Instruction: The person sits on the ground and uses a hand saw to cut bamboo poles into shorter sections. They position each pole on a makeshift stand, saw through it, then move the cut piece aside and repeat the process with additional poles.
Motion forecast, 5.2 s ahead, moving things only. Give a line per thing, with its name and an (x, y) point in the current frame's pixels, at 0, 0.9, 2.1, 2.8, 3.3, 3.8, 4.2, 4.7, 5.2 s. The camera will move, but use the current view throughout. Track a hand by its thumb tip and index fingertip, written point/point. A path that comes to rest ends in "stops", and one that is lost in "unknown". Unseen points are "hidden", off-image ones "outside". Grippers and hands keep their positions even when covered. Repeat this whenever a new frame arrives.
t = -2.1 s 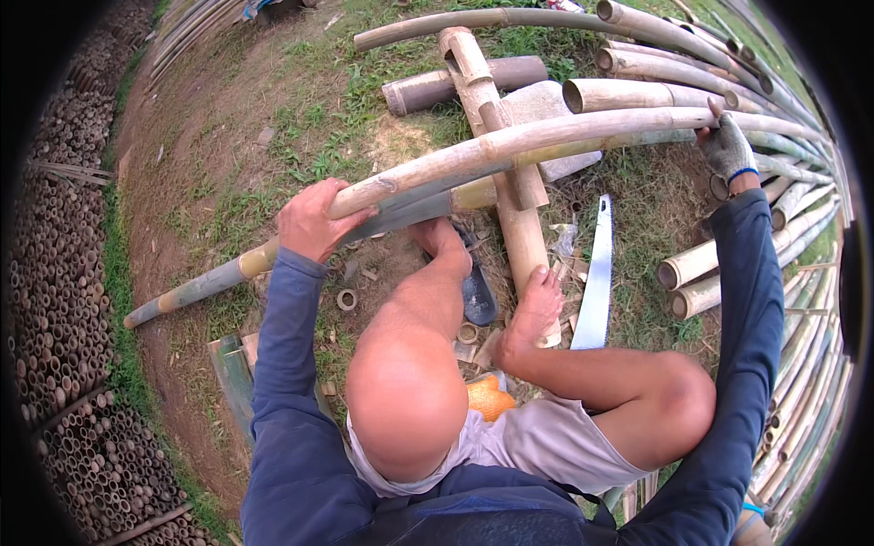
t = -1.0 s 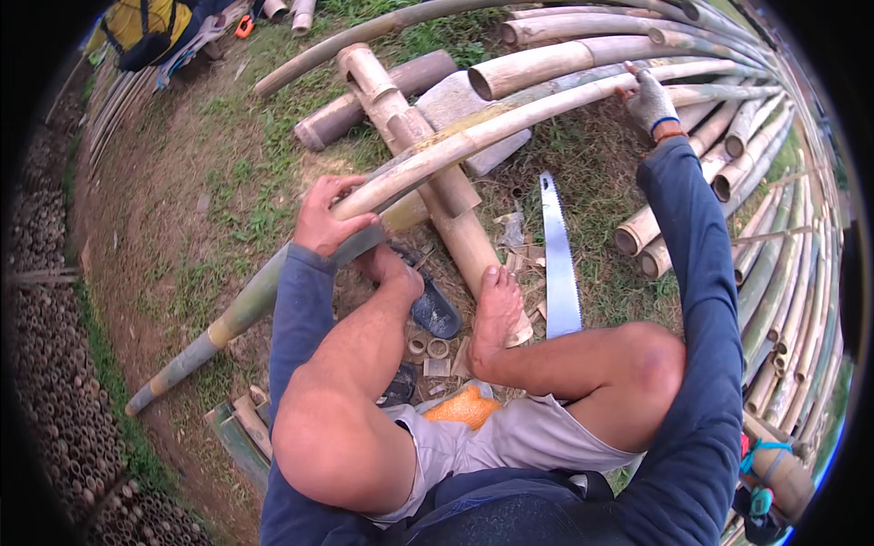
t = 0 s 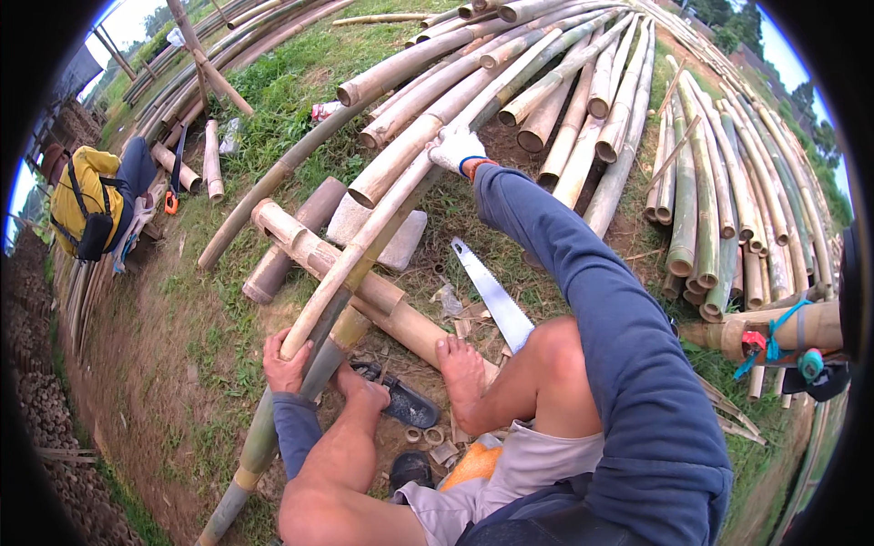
pale split bamboo measuring strip: (410, 183) (445, 169) (502, 230) (455, 238) stops
hand saw with yellow and black handle: (503, 307) (503, 307) (503, 307) (503, 307) (503, 307) (503, 307) (503, 307) (581, 291) (503, 257)
left hand: (310, 345)/(292, 331) (317, 347)/(297, 335) (327, 367)/(294, 343) stops
right hand: (433, 142)/(441, 144) (386, 211)/(379, 210) (528, 187)/(529, 179) (454, 351)/(447, 346) (452, 351)/(444, 343) (450, 351)/(444, 341) (472, 387)/(471, 373) (652, 371)/(642, 346) (598, 515)/(593, 455)

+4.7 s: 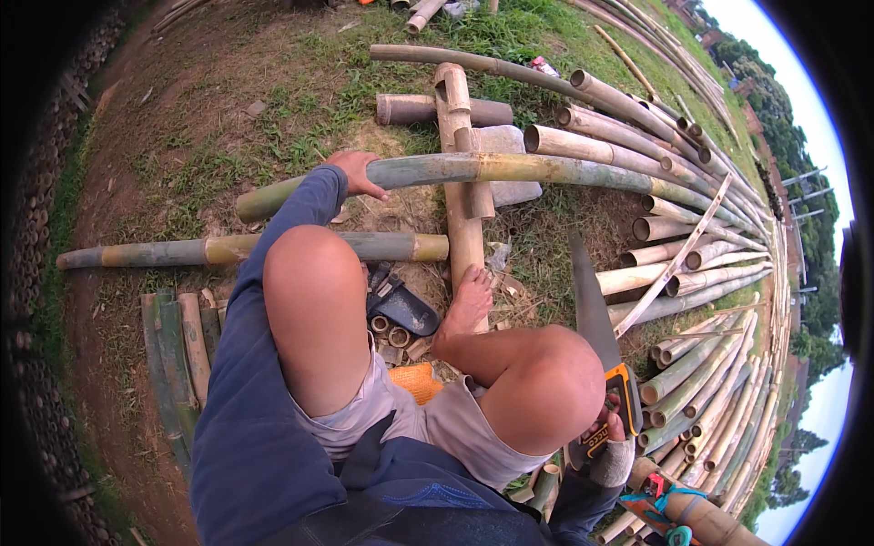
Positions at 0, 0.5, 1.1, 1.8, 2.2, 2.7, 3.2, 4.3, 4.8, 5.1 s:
long green bamboo pole: (533, 168) (533, 168) (533, 168) (512, 152) stops
hand saw with yellow and black handle: (597, 334) (637, 248) (427, 208) (424, 236) (416, 166) (422, 167) (425, 194) (441, 262) (447, 291) (417, 152)
left hand: (383, 199)/(378, 163) (385, 199)/(380, 165) (388, 194)/(398, 149) (385, 193)/(401, 154) (385, 191)/(386, 152) (380, 192)/(380, 154) stops
right hand: (605, 420)/(607, 402) (598, 439)/(612, 393) (422, 281)/(441, 266) (422, 317)/(442, 286) (421, 229)/(438, 207) (428, 235)/(446, 211) (437, 273)/(454, 242) (455, 353)/(472, 318) (455, 373)/(476, 340) (426, 227)/(439, 201)

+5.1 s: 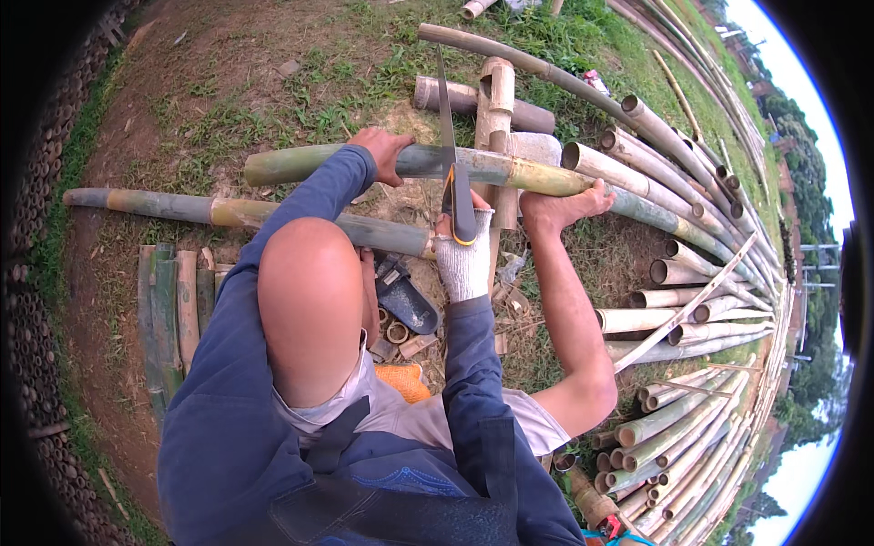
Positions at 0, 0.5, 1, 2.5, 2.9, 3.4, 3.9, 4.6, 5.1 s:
hand saw with yellow and black handle: (449, 147) (449, 134) (450, 178) (453, 265) (448, 150) (447, 179) (448, 236) (446, 174) (446, 227)
right hand: (443, 232)/(462, 207) (446, 217)/(464, 196) (448, 265)/(467, 245) (446, 344)/(474, 323) (440, 217)/(458, 202) (437, 254)/(459, 228) (443, 321)/(464, 295) (437, 240)/(456, 217) (437, 306)/(459, 278)

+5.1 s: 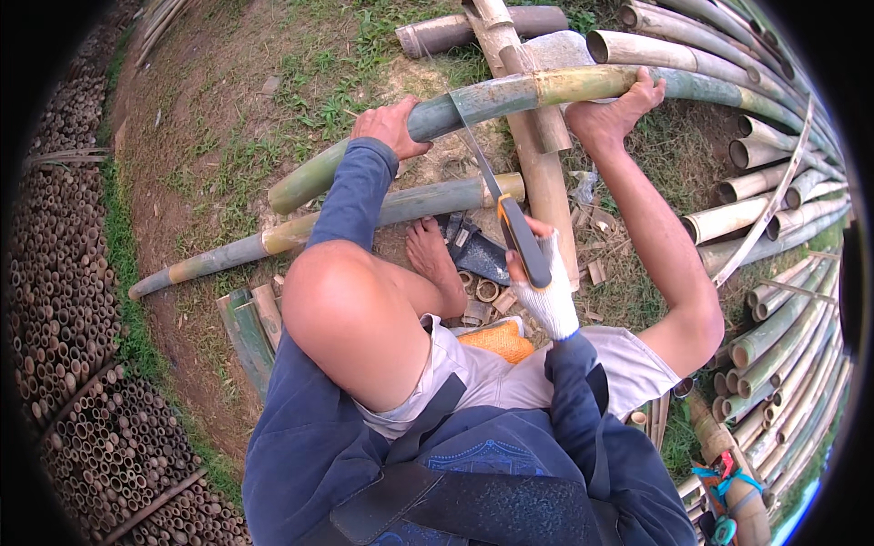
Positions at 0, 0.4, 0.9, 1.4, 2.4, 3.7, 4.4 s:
hand saw with yellow and black handle: (489, 177) (527, 260) (510, 213) (476, 133) (491, 171) (473, 146) (466, 153)
left hand: (428, 146)/(416, 103) (428, 146)/(419, 103) (428, 142)/(417, 98) (428, 147)/(418, 101) (449, 137)/(438, 99) stops
right hand: (508, 265)/(523, 227) (533, 352)/(549, 317) (518, 298)/(533, 269) (499, 231)/(508, 200) (512, 257)/(523, 223) (487, 223)/(498, 189) (484, 232)/(496, 200)

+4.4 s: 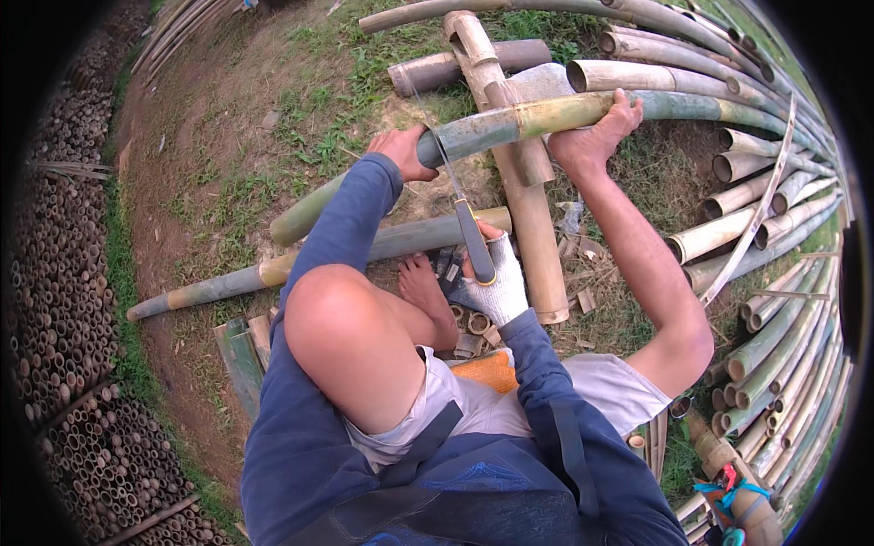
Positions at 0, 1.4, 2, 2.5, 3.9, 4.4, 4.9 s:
pale split bamboo measuring strip: (766, 199) (766, 199) (766, 199) (766, 199) (766, 199) (794, 208) (767, 222)
long green bamboo pole: (560, 113) (564, 113) (577, 111) (577, 111) (643, 106) (658, 108) (579, 119)
hand saw with yellow and black handle: (455, 188) (475, 251) (445, 217) (439, 227) stops
short green bamboo section: hidden hidden (409, 166) (652, 319) (589, 485) hidden hidden
left hand: (433, 177)/(422, 133) (432, 175)/(423, 131) (421, 194)/(414, 146) outside (475, 164)/(461, 107) (456, 170)/(449, 125) (248, 251)/(228, 219)
right hand: (470, 264)/(481, 232) (496, 343)/(505, 312) (459, 311)/(455, 269) (406, 253)/(477, 156) (594, 414)/(610, 420) (675, 299)/(702, 309) (694, 278)/(705, 285)

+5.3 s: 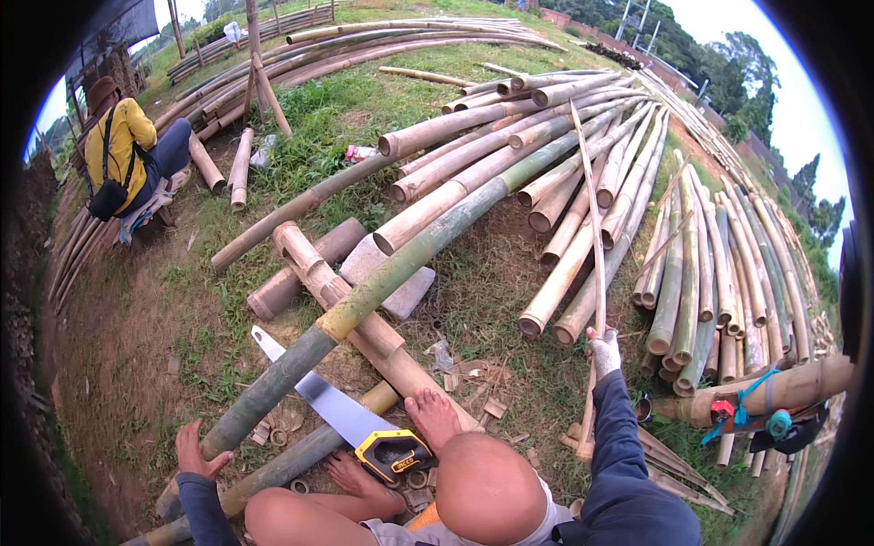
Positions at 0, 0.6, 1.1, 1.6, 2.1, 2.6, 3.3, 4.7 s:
pale split bamboo measuring strip: (599, 266) (682, 247) (641, 261) (316, 317) (303, 338) (279, 424) (205, 451) (271, 386)
long green bamboo pole: (382, 284) (389, 287) (301, 350) (242, 433) stops
left hand: (232, 461)/(197, 423) (342, 359)/(321, 320) (240, 443)/(217, 411) (194, 449)/(173, 433) (269, 420)/(223, 412) (292, 477)/(245, 441) (189, 494)/(168, 482) (301, 399)/(279, 356)
right hand: (588, 328)/(598, 324) (665, 360)/(656, 341) (653, 203)/(639, 193) (437, 223)/(416, 227) (345, 299)/(320, 286) (394, 276)/(382, 286) (372, 261)/(352, 265) (416, 358)/(415, 351)

